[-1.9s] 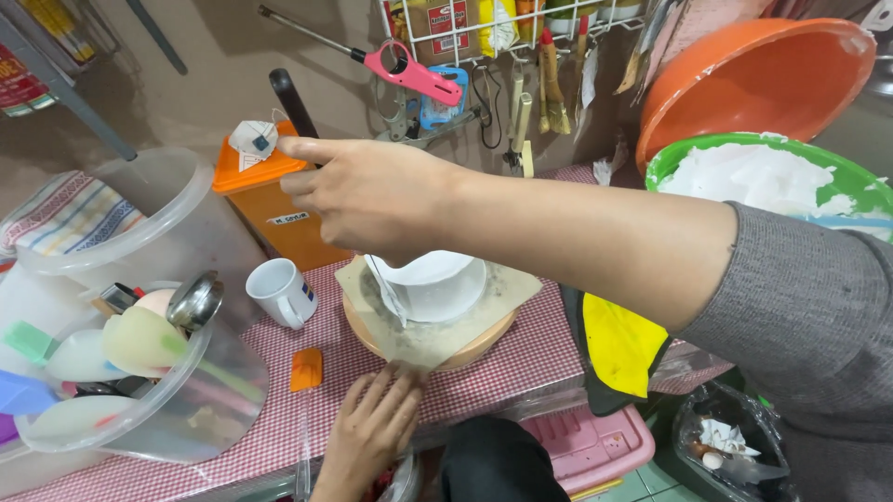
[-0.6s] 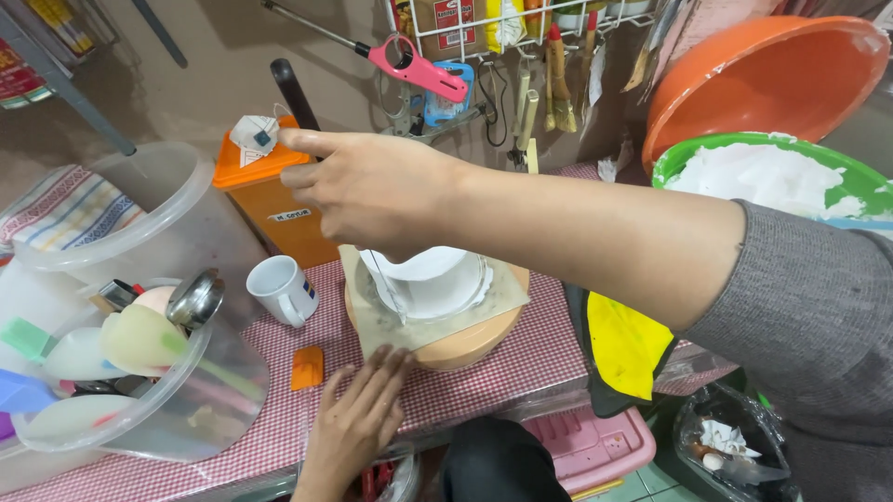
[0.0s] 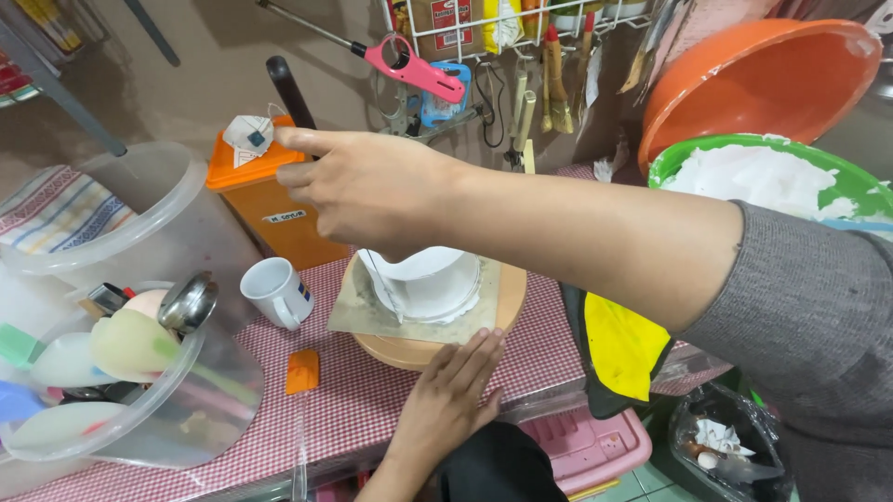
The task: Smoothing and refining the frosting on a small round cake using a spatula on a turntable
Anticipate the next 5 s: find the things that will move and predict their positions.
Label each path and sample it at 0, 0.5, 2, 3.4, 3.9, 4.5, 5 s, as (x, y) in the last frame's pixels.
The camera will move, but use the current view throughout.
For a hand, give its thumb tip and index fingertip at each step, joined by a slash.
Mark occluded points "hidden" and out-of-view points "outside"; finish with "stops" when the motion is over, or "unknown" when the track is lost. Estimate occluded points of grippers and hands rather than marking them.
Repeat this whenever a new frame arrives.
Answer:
left hand: (498, 389)/(502, 342) (408, 399)/(417, 366) (362, 374)/(366, 344) (423, 396)/(427, 363) (443, 409)/(456, 372) (458, 392)/(464, 356) (379, 377)/(380, 342)
right hand: (358, 228)/(362, 226) (364, 225)/(375, 218) (371, 229)/(379, 222) (356, 233)/(369, 232) (360, 233)/(366, 233) (369, 221)/(374, 222) (371, 220)/(380, 221)

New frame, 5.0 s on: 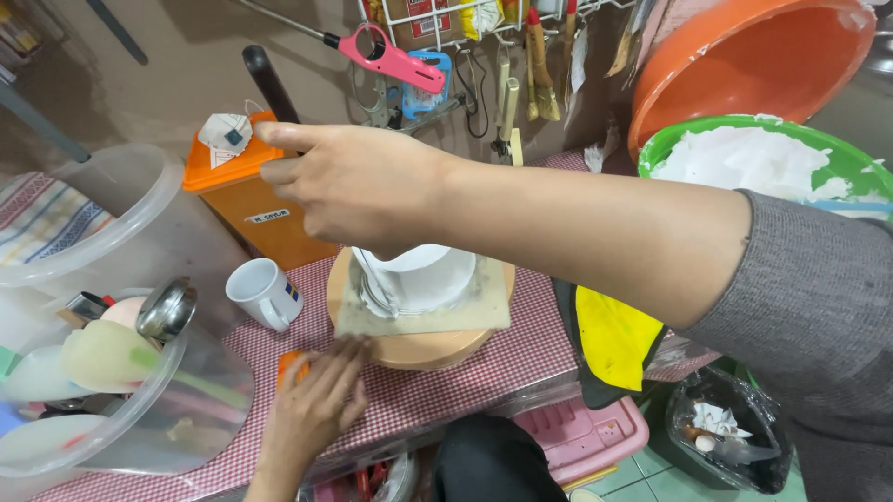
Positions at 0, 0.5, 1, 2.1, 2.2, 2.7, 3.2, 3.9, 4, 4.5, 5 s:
metal icing spatula with black handle: (324, 187) (327, 189) (325, 193) (309, 198) (308, 200) (496, 238) (873, 299) (858, 359) (747, 311) (532, 198) (479, 189)
white frosted cake on square board: (419, 266) (420, 269) (421, 272) (412, 273) (411, 274) (404, 250) (404, 250) (404, 250) (404, 250) (397, 251) (396, 251)
left hand: (365, 378)/(363, 343) (452, 407)/(464, 360) (351, 371)/(346, 356) (447, 411)/(458, 367) (427, 414)/(440, 368) (348, 411)/(355, 370) (390, 416)/(404, 390) (398, 422)/(399, 389) (407, 413)/(398, 371) (458, 411)/(433, 358) (475, 400)/(458, 345)
right hand: (342, 220)/(353, 220) (347, 223)/(358, 222) (340, 229)/(349, 231) (329, 234)/(343, 237) (329, 236)/(340, 238) (500, 224)/(504, 209) (856, 288)/(844, 244) outside/(883, 370) (793, 381)/(780, 330) (582, 227)/(543, 195) (522, 210)/(488, 184)

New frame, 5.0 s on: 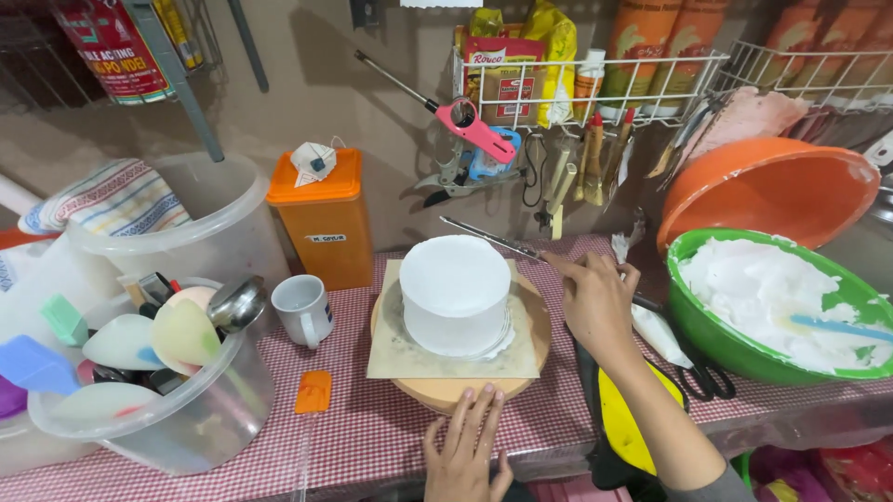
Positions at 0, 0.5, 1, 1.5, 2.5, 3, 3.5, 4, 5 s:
metal icing spatula with black handle: (537, 255) (527, 305) (513, 233) (522, 259) (521, 232) (523, 286) (508, 238) (515, 247) (513, 276)
left hand: (503, 455)/(499, 395) (484, 449)/(488, 396) (434, 436)/(440, 392) (450, 445)/(443, 394) (479, 460)/(494, 412) (437, 454)/(447, 404) (470, 466)/(496, 422) (472, 467)/(487, 425) (380, 416)/(375, 369)
right hand: (574, 281)/(545, 253) (583, 309)/(543, 288) (552, 245)/(520, 227) (567, 266)/(539, 257) (567, 245)/(540, 231) (594, 288)/(543, 276) (552, 246)/(522, 235) (561, 252)/(537, 246) (571, 273)/(525, 266)

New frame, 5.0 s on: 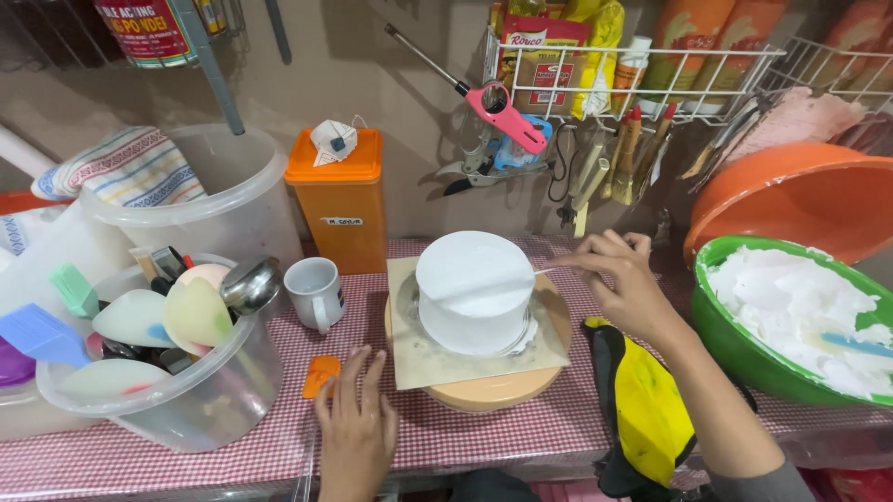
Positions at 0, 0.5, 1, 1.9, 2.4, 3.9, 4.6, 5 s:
metal icing spatula with black handle: (537, 272) (517, 231) (539, 284) (548, 273) (561, 235) outside (863, 392) (870, 420)
left hand: (391, 407)/(389, 359) (482, 447)/(505, 397) (423, 429)/(435, 380) (449, 441)/(472, 388) (452, 439)/(468, 389) (456, 437)/(468, 391) (448, 434)/(460, 389) (447, 432)/(457, 392)
right hand: (599, 273)/(551, 263) (557, 237)/(533, 227) (606, 271)/(558, 264) (607, 281)/(571, 271) (610, 258)/(579, 237) outside (865, 410)/(862, 403) outside

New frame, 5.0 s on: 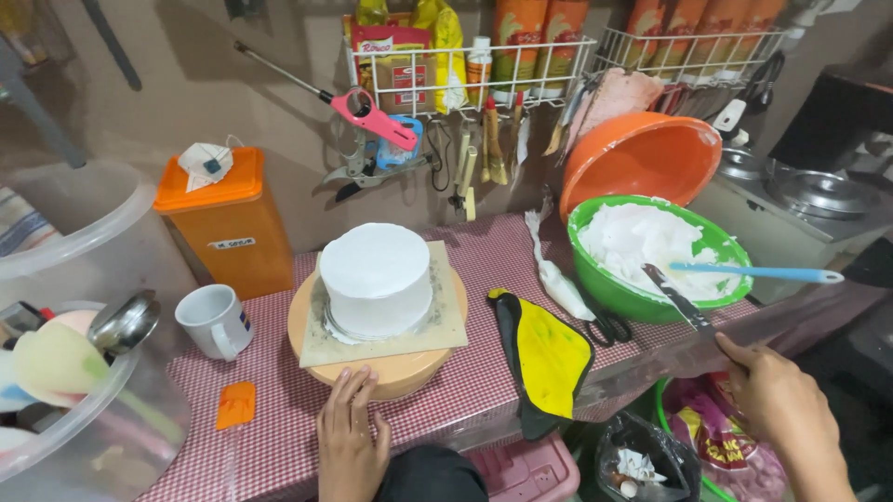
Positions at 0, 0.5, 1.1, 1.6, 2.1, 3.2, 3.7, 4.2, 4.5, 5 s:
metal icing spatula with black handle: (700, 323) (747, 365) (592, 404) (351, 179) (296, 194) (301, 199) stops
left hand: (374, 419)/(374, 378) (383, 418)/(385, 376) (446, 420)/(439, 363) (457, 419)/(460, 364) (508, 373)/(500, 320) (498, 404)/(490, 334) (468, 405)/(472, 341) (437, 415)/(456, 350) (417, 413)/(441, 359) (388, 429)/(411, 376)
right hand: (727, 371)/(721, 338) (773, 404)/(755, 399) (613, 431)/(601, 436) (403, 153)/(360, 155) (298, 194)/(301, 199) (309, 218)/(318, 206) (297, 226)/(311, 207) (297, 226)/(326, 215) (298, 229)/(326, 219) (307, 227)/(329, 228)

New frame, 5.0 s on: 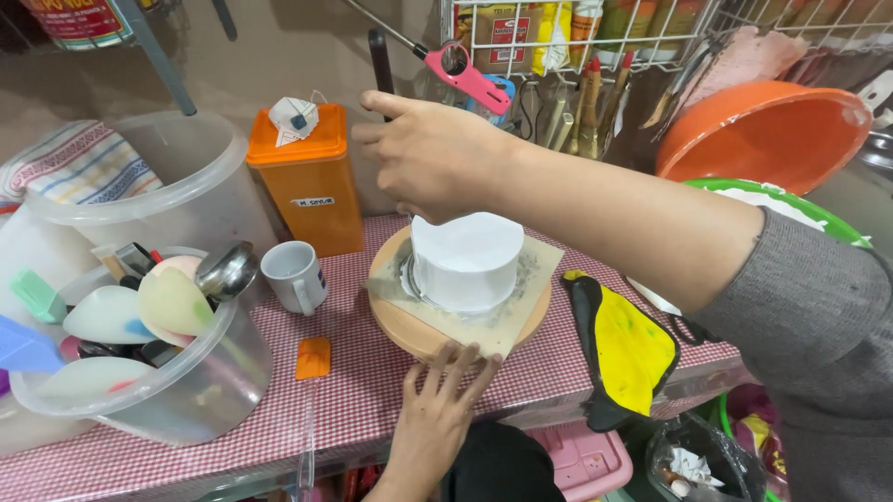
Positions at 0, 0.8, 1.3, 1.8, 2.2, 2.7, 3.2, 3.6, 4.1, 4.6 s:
left hand: (465, 404)/(495, 355) (454, 412)/(476, 353) (383, 382)/(401, 328) (480, 410)/(499, 361) (413, 402)/(431, 358) (481, 411)/(497, 358) (410, 400)/(421, 360) (430, 384)/(441, 336) (446, 403)/(467, 352) (367, 363)/(377, 331)
right hand: (406, 191)/(426, 193) (417, 200)/(432, 201) (420, 197)/(415, 204) (415, 203)/(416, 206) (414, 211)/(418, 208) (409, 207)/(414, 208) (409, 204)/(415, 204) (413, 200)/(417, 200) (418, 197)/(423, 198) (427, 198)/(428, 198)

